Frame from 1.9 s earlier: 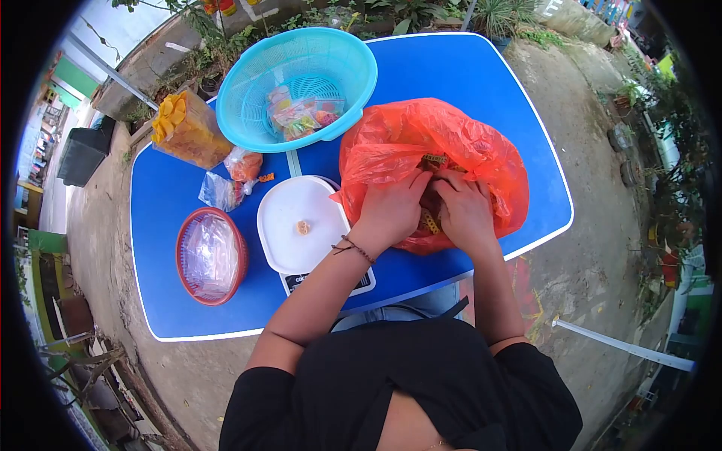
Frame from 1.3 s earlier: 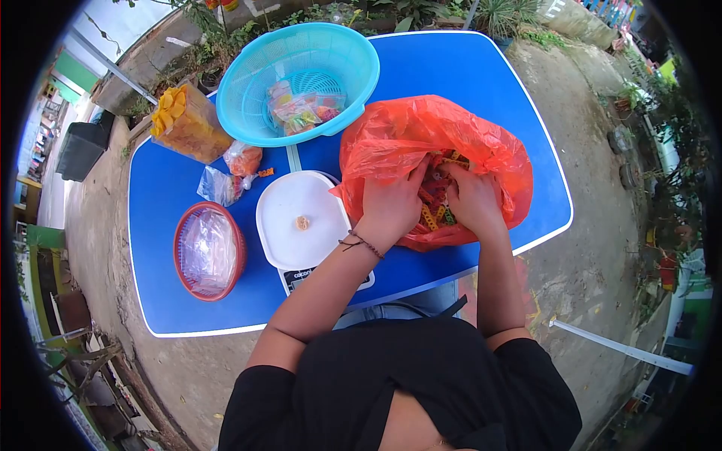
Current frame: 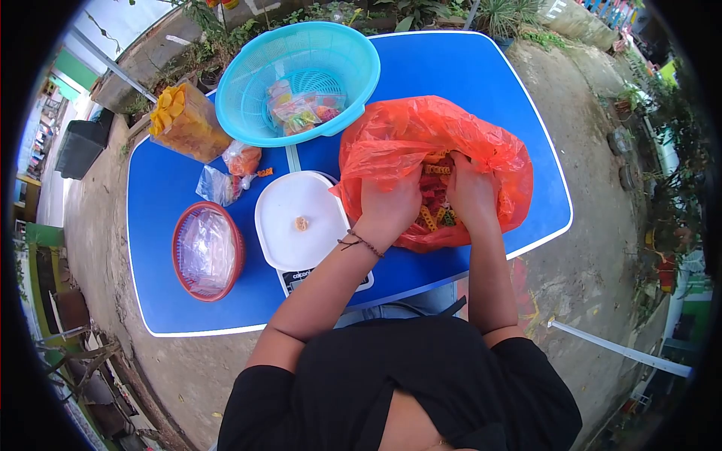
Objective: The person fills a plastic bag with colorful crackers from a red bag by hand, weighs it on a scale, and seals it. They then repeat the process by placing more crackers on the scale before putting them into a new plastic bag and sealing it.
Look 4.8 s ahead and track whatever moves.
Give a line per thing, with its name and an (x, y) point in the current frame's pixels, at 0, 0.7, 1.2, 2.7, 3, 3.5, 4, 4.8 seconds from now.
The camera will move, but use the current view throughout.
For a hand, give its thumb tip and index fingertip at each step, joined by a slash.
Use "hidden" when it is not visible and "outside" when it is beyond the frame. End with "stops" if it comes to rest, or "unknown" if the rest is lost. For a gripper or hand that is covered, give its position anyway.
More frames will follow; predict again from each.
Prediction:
left hand: (415, 183)/(419, 159) (415, 183)/(421, 154) (418, 194)/(421, 174) (291, 230)/(290, 213) (372, 226)/(378, 210) (419, 194)/(429, 175) (417, 195)/(414, 166) (364, 228)/(359, 202)
right hand: (450, 168)/(452, 156) (449, 172)/(450, 162) (443, 163)/(451, 149) (321, 238)/(311, 226) (399, 220)/(396, 212) (454, 181)/(449, 164) (450, 171)/(446, 149) (380, 215)/(375, 203)

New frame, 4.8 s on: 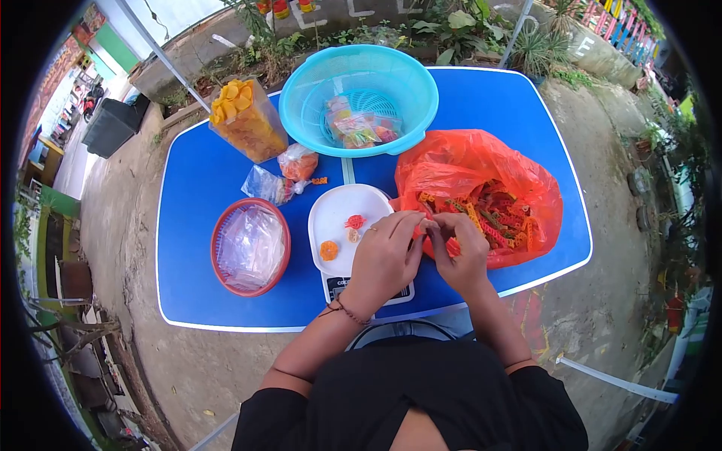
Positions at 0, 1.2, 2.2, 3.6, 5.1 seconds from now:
small clear zip bag: hidden (267, 255) (286, 269) (315, 270) (332, 273)
orange round cracker: (329, 250) (329, 250) (329, 250) (320, 264) hidden
left hand: (420, 241)/(421, 216) (269, 263)/(259, 251) (277, 252)/(289, 238) (304, 260)/(317, 248) (333, 269)/(335, 260)
right hand: (436, 230)/(435, 219) (287, 255)/(273, 248) (316, 276)/(303, 273) (343, 251)/(332, 237) (345, 255)/(343, 242)

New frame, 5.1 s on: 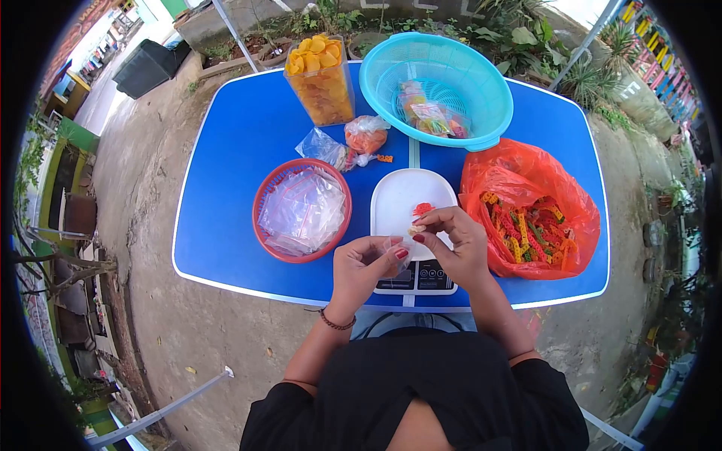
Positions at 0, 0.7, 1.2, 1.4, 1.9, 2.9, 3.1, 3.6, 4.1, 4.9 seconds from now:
small clear zip bag: (395, 253) (385, 248) (398, 258) (400, 261) (396, 261) (408, 255) (411, 254) (408, 260) (410, 265) (422, 235)
pale round cracker: (415, 230) (385, 243) hidden hidden hidden hidden hidden hidden hidden hidden
red round cracker: (423, 210) (421, 215) (412, 239) (409, 245) (402, 257) (411, 253) (416, 254) hidden hidden (429, 244)
orange round cracker: hidden (390, 265) (395, 274) (397, 277) (392, 278) (407, 268) (412, 265) hidden hidden (426, 258)
left hand: (399, 249)/(399, 241) (364, 231)/(389, 222) (405, 254)/(406, 238) (402, 251)/(407, 236) (391, 243)/(403, 235) (392, 252)/(395, 237) (393, 254)/(392, 243) (405, 258)/(402, 253) (403, 261)/(402, 260) (415, 262)/(399, 233)
right hand: (417, 237)/(420, 224) (428, 220)/(426, 206) (426, 240)/(427, 237) (418, 247)/(419, 245) (415, 259)/(415, 250) (425, 240)/(429, 237) (427, 245)/(431, 243) (422, 259)/(423, 253) (426, 264)/(430, 262) (432, 265)/(452, 227)

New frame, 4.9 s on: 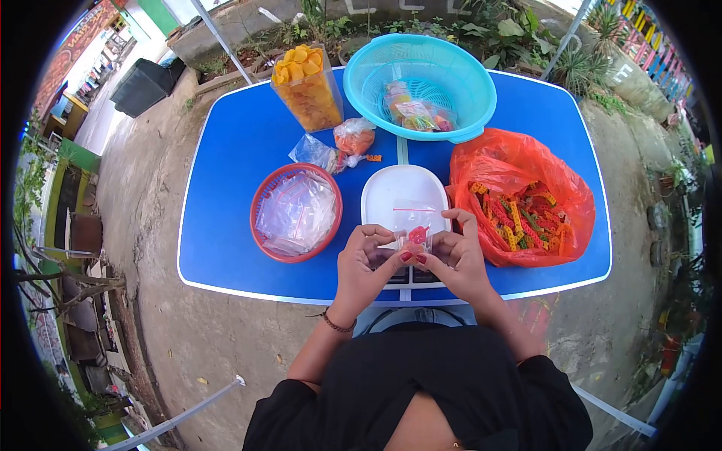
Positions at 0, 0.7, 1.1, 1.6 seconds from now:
small clear zip bag: (413, 229) (426, 114) stops
red round cracker: (417, 236) (433, 113) hidden hidden
orange round cracker: (413, 249) (425, 126) hidden hidden
left hand: (404, 254)/(387, 227) (421, 141)/(420, 115) (408, 172)/(408, 143) (288, 221)/(286, 198)
right hand: (421, 256)/(439, 218) (440, 142)/(440, 127) (427, 171)/(417, 154) (314, 217)/(305, 213)

